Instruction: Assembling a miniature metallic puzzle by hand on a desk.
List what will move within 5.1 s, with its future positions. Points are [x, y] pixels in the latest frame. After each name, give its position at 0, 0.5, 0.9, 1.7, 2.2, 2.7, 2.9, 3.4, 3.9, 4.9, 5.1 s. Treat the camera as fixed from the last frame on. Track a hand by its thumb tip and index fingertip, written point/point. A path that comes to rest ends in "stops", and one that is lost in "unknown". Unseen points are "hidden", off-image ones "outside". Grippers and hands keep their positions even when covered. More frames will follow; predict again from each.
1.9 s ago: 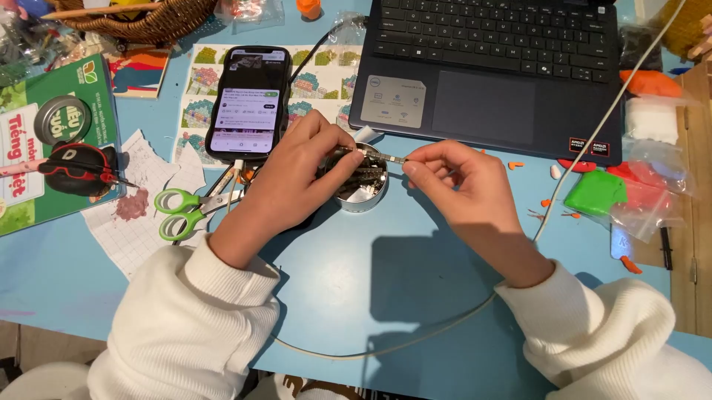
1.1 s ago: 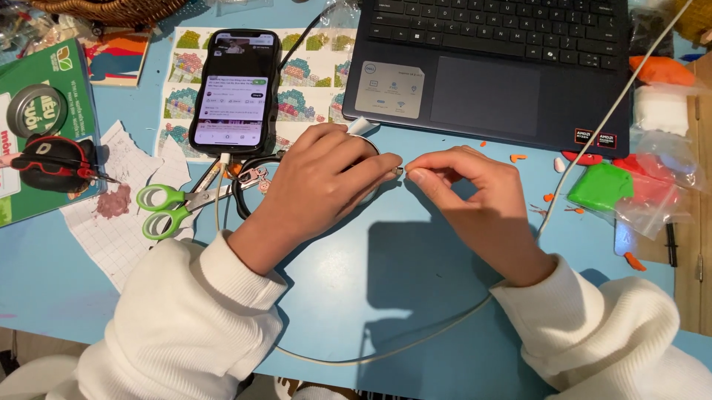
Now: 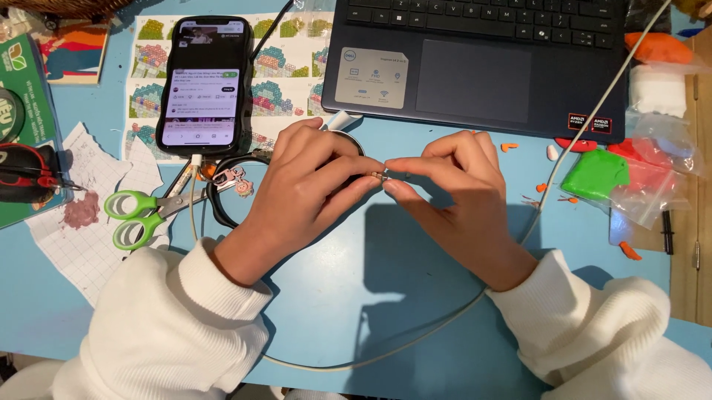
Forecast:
silver metal link strip: hidden hidden hidden hidden [347, 187] [345, 188] [346, 186] [351, 169] [362, 173] [356, 171] [355, 171]
left hand: [375, 179]/[378, 170] [375, 184]/[379, 175] [376, 179]/[380, 169] [371, 180]/[381, 163] [371, 178]/[381, 164] [369, 178]/[380, 167] [370, 177]/[379, 164] [371, 173]/[366, 158] [373, 176]/[376, 168] [370, 171]/[373, 167] [380, 185]/[377, 156]
right hand: [387, 180]/[391, 163] [384, 190]/[383, 179] [464, 148]/[448, 147] [453, 159]/[462, 147] [434, 177]/[429, 165] [428, 183]/[419, 166] [410, 199]/[409, 176] [408, 176]/[408, 164] [381, 183]/[386, 167] [442, 170]/[441, 168] [436, 180]/[434, 175]

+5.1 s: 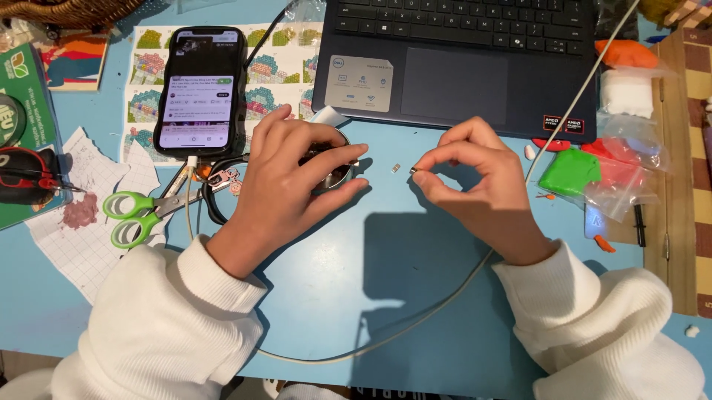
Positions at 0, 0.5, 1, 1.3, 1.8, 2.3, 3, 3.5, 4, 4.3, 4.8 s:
silver metal link strip: [343, 167] [306, 157] stops
small silver link piece: [395, 168] [395, 168] [395, 168] [412, 172] [447, 174] [402, 193] [402, 190] [399, 192] [400, 190] stops
tiny silver metal link: [413, 170] [408, 193] [404, 213] [402, 225] [397, 207] [390, 189] [393, 193] hidden hidden hidden hidden
left hand: [366, 178]/[362, 152] [403, 185]/[405, 182] [374, 216]/[374, 234] [380, 222]/[372, 233] [392, 213]/[386, 215] [380, 198]/[383, 187] [381, 201]/[387, 189] stops
right hand: [418, 175]/[416, 170] [411, 195]/[411, 193] [425, 174]/[424, 167] [417, 175]/[415, 168] [459, 163]/[451, 178] [411, 190]/[409, 194] [404, 195]/[399, 187] [400, 197]/[397, 182] [401, 199]/[399, 184] [404, 198]/[401, 181] [408, 194]/[408, 178]

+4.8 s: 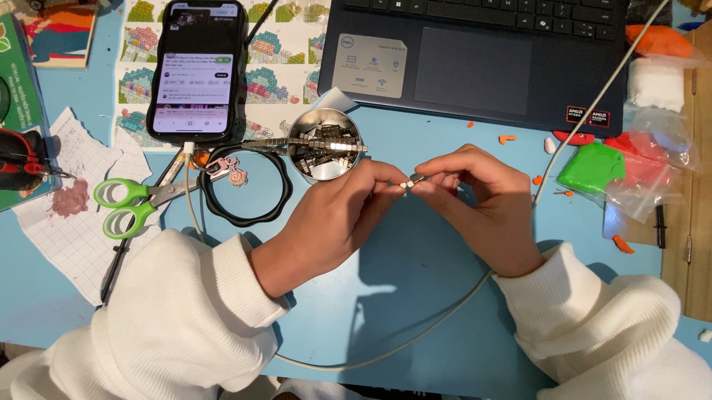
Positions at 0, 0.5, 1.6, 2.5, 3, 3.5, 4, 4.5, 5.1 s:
left hand: [392, 193]/[402, 184] [393, 193]/[397, 186] [393, 192]/[398, 180] [398, 186]/[406, 176] [395, 187]/[401, 169] [390, 188]/[398, 180] [393, 185]/[403, 179] [395, 193]/[402, 189] [392, 187]/[399, 186]
right hand: [419, 186]/[420, 170] [419, 182]/[412, 166] [410, 192]/[408, 180] [414, 188]/[407, 175] [417, 187]/[412, 171] [409, 191]/[408, 170] [415, 187]/[416, 176] [413, 181]/[401, 171] [409, 184]/[402, 165]

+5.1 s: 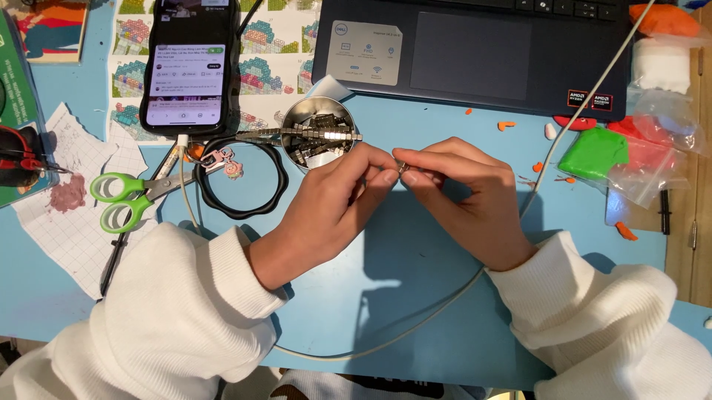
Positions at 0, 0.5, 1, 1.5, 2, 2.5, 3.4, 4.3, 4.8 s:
silver metal link strip: [305, 133] [305, 133] [305, 133] [305, 133] [305, 133] [326, 136] hidden [297, 129] [297, 129]
small silver link piece: [403, 168] [407, 165] [419, 163] [402, 166] [405, 146] [404, 150] [404, 150] [404, 150] hidden
tiny silver metal link: hidden hidden hidden hidden hidden hidden [353, 143] [434, 145] hidden
left hand: [389, 175]/[395, 174] [389, 178]/[393, 169] [390, 181]/[395, 164] [385, 171]/[392, 165] [357, 165]/[366, 159] [338, 143]/[334, 125] [341, 141]/[348, 138] [406, 202]/[414, 187] [393, 168]/[421, 126]
right hand: [406, 171]/[398, 152] [409, 173]/[407, 159] [410, 173]/[414, 163] [408, 171]/[406, 157] [413, 150]/[407, 138] [384, 159]/[375, 132] [363, 145]/[359, 145] [434, 147]/[438, 142] [461, 137]/[462, 138]

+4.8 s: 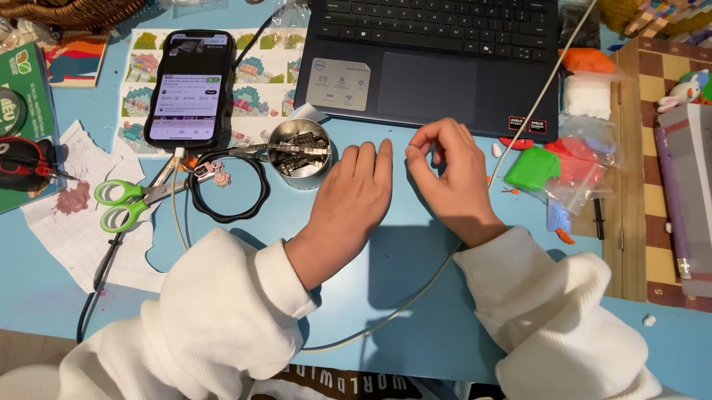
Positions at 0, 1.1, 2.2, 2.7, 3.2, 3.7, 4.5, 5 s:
left hand: [361, 176]/[382, 139] [386, 155]/[393, 136] [380, 153]/[377, 136] [376, 152]/[372, 139] [378, 153]/[372, 140] [385, 156]/[375, 137] [389, 165]/[395, 146] [388, 163]/[394, 145]
right hand: [413, 148]/[414, 148] [409, 143]/[401, 142] [399, 148]/[392, 138] [404, 148]/[397, 139] [401, 150]/[398, 145] [400, 156]/[396, 158] [406, 164]/[402, 174] [407, 161]/[400, 173]

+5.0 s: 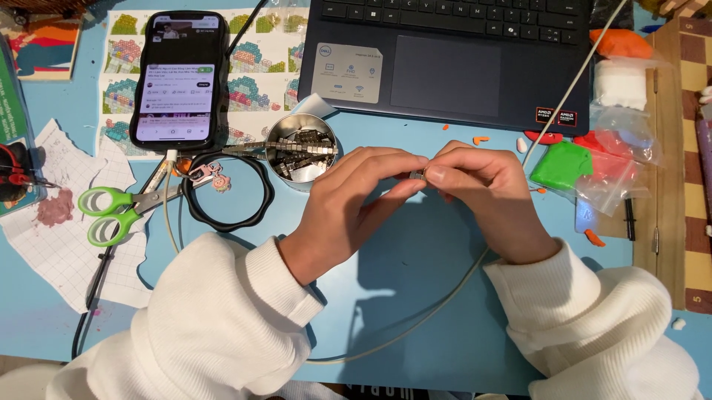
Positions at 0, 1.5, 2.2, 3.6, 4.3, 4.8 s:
silver metal link strip: [281, 146] [281, 146] [281, 146] hidden [300, 146] [303, 150]
small silver link piece: [417, 174] [412, 170] [411, 175] [395, 173] [377, 174] hidden
left hand: [419, 182]/[429, 163] [411, 179]/[399, 146] [405, 177]/[396, 142] [338, 155]/[353, 138] [315, 150]/[306, 142] [314, 151]/[311, 145]
right hand: [433, 172]/[425, 184] [424, 166]/[417, 163] [410, 186]/[408, 167] [404, 176]/[400, 170] [368, 182]/[359, 164] [330, 153]/[331, 149]

